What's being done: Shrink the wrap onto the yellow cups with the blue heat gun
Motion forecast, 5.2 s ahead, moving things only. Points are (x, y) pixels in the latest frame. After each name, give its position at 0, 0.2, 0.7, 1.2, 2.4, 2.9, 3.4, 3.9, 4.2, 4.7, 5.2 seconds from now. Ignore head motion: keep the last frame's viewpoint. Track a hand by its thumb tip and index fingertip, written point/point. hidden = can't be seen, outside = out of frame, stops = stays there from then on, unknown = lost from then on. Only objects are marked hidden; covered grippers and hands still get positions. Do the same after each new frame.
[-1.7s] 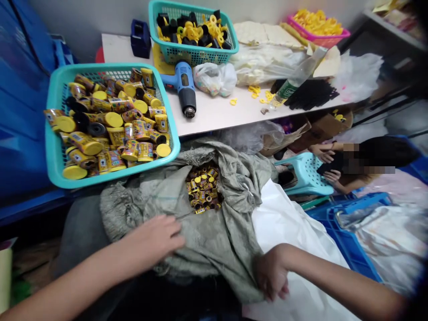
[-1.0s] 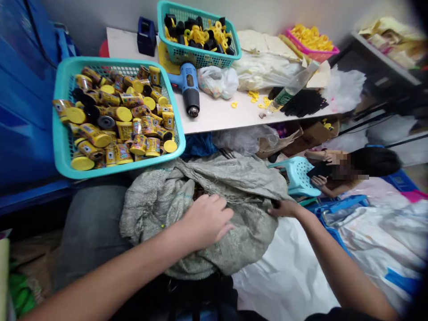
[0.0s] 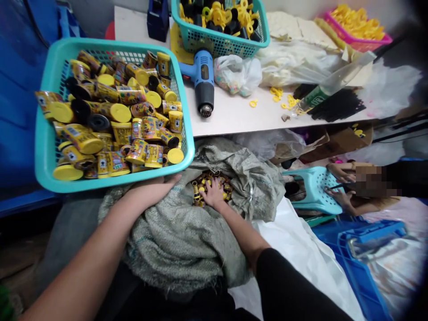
yellow wrapped cup: hidden hidden hidden hidden hidden hidden hidden hidden (111, 109) (142, 208) (174, 202)
yellow wrapped cup: hidden hidden hidden hidden hidden hidden hidden hidden (177, 137) (232, 190) (237, 188)
left hand: (180, 172)/(173, 163) (179, 179)/(177, 168) (159, 233)/(165, 209) (89, 142)/(85, 131) (134, 150)/(124, 140) (153, 159)/(149, 156) (121, 183)/(134, 164) (138, 136)/(156, 124) (124, 118)/(136, 108) (162, 219)/(140, 193) (171, 184)/(183, 195)
right hand: (203, 190)/(209, 181) (206, 207)/(212, 198) (212, 200)/(216, 197) (136, 160)/(160, 151) (141, 133)/(160, 131) (223, 177)/(223, 173) (166, 157)/(175, 151) (185, 145)/(188, 139) (165, 145)/(171, 127) (235, 204)/(229, 179) (249, 173)/(233, 179)

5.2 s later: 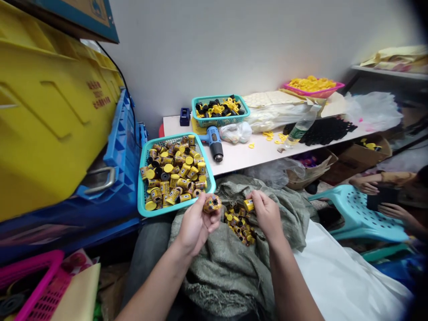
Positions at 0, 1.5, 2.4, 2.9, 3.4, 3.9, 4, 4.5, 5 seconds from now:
yellow wrapped cup: hidden hidden (192, 198) (214, 207) hidden hidden hidden hidden hidden
yellow wrapped cup: hidden hidden (242, 199) (238, 207) hidden hidden hidden hidden hidden
yellow wrapped cup: hidden hidden hidden hidden hidden (177, 185) (184, 189) (237, 207) hidden
left hand: (211, 193)/(215, 203) (237, 217)/(238, 202) (193, 191)/(193, 195) (221, 211)/(214, 201) (192, 189)/(200, 183) (178, 178)/(186, 174) (184, 183)/(192, 178) (227, 203)/(224, 189) (183, 181)/(182, 172)
right hand: (252, 192)/(247, 201) (248, 186)/(243, 191) (236, 200)/(236, 195) (237, 217)/(231, 202) (223, 195)/(222, 189) (198, 173)/(194, 167) (209, 177)/(201, 169) (249, 189)/(244, 194) (190, 179)/(194, 176)

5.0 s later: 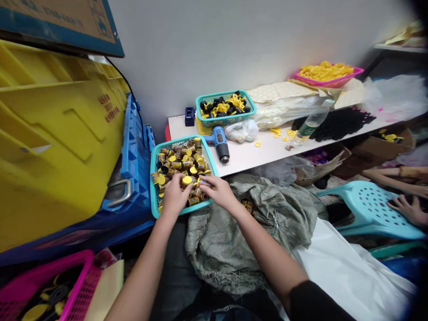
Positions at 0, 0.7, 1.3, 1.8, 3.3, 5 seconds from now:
yellow wrapped cup: (187, 182) (231, 210) (235, 215) hidden hidden hidden
left hand: (192, 185)/(190, 177) (237, 219)/(230, 206) (241, 219)/(245, 212) (193, 193)/(192, 192) (202, 207)/(204, 204) (228, 238)/(223, 228)
right hand: (198, 185)/(201, 180) (271, 203)/(264, 199) (265, 204)/(269, 195) (193, 182)/(199, 180) (253, 193)/(252, 194) (255, 222)/(261, 223)

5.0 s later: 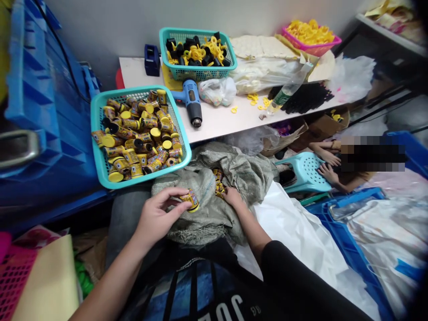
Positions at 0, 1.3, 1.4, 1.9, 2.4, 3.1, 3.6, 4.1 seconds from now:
yellow wrapped cup: (191, 201) (187, 202) (169, 192) hidden hidden hidden hidden hidden
yellow wrapped cup with black end: hidden hidden hidden hidden (118, 171) (165, 185) (191, 194) (196, 199)
yellow wrapped cup: hidden hidden hidden hidden (158, 157) (229, 176) (229, 183) hidden
left hand: (191, 201)/(187, 193) (186, 206)/(183, 185) (167, 191)/(166, 176) (161, 165)/(156, 166) (122, 175)/(125, 158) (161, 192)/(152, 174) (184, 200)/(174, 177) (195, 207)/(198, 193)
right hand: (223, 187)/(227, 187) (218, 190)/(222, 191) (224, 193)/(229, 193) (181, 157)/(180, 151) (154, 160)/(151, 152) (228, 188)/(248, 161) (226, 197)/(239, 181) (228, 175)/(227, 167)

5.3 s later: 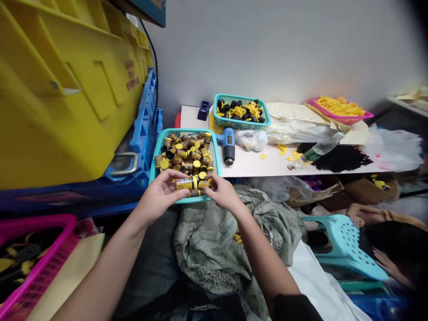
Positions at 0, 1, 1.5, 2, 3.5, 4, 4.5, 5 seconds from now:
yellow wrapped cup: (184, 184) (232, 233) hidden hidden hidden hidden hidden hidden
yellow wrapped cup: (204, 184) (249, 219) hidden hidden hidden hidden hidden hidden
yellow wrapped cup: hidden hidden hidden (187, 163) (198, 215) (213, 208) hidden hidden
left hand: (191, 188)/(187, 176) (236, 238)/(238, 214) (204, 176)/(206, 172) (193, 167)/(193, 159) (196, 205)/(198, 214) (212, 216)/(205, 194) (217, 180)/(220, 173) (198, 165)/(196, 153)
right hand: (204, 189)/(204, 181) (256, 228)/(252, 213) (221, 175)/(222, 170) (203, 168)/(206, 162) (240, 214)/(238, 211) (250, 190)/(247, 189) (217, 160)/(215, 157) (205, 151)/(204, 153)

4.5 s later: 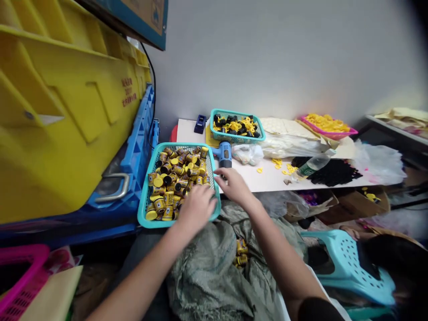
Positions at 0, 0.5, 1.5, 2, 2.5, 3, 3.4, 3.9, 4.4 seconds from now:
yellow wrapped cup: hidden (190, 177) (203, 251) hidden hidden hidden hidden hidden hidden
yellow wrapped cup: hidden (205, 172) (236, 257) (258, 247) hidden hidden hidden hidden hidden
yellow wrapped cup: hidden hidden hidden hidden hidden (177, 212) (187, 251) (202, 260) (205, 235)
yellow wrapped cup: hidden hidden hidden hidden hidden (199, 198) (219, 241) (224, 251) hidden
left hand: (215, 199)/(217, 192) (194, 184)/(193, 171) (198, 264)/(201, 244) (231, 239)/(236, 227) (207, 181)/(205, 175) (177, 216)/(176, 206) (184, 262)/(181, 247) (196, 271)/(187, 229) (205, 236)/(205, 222)
right hand: (214, 178)/(212, 174) (202, 168)/(201, 169) (229, 271)/(231, 236) (260, 244)/(259, 235) (201, 183)/(205, 174) (197, 200)/(193, 188) (210, 260)/(215, 229) (224, 269)/(222, 238) (255, 246)/(251, 236)

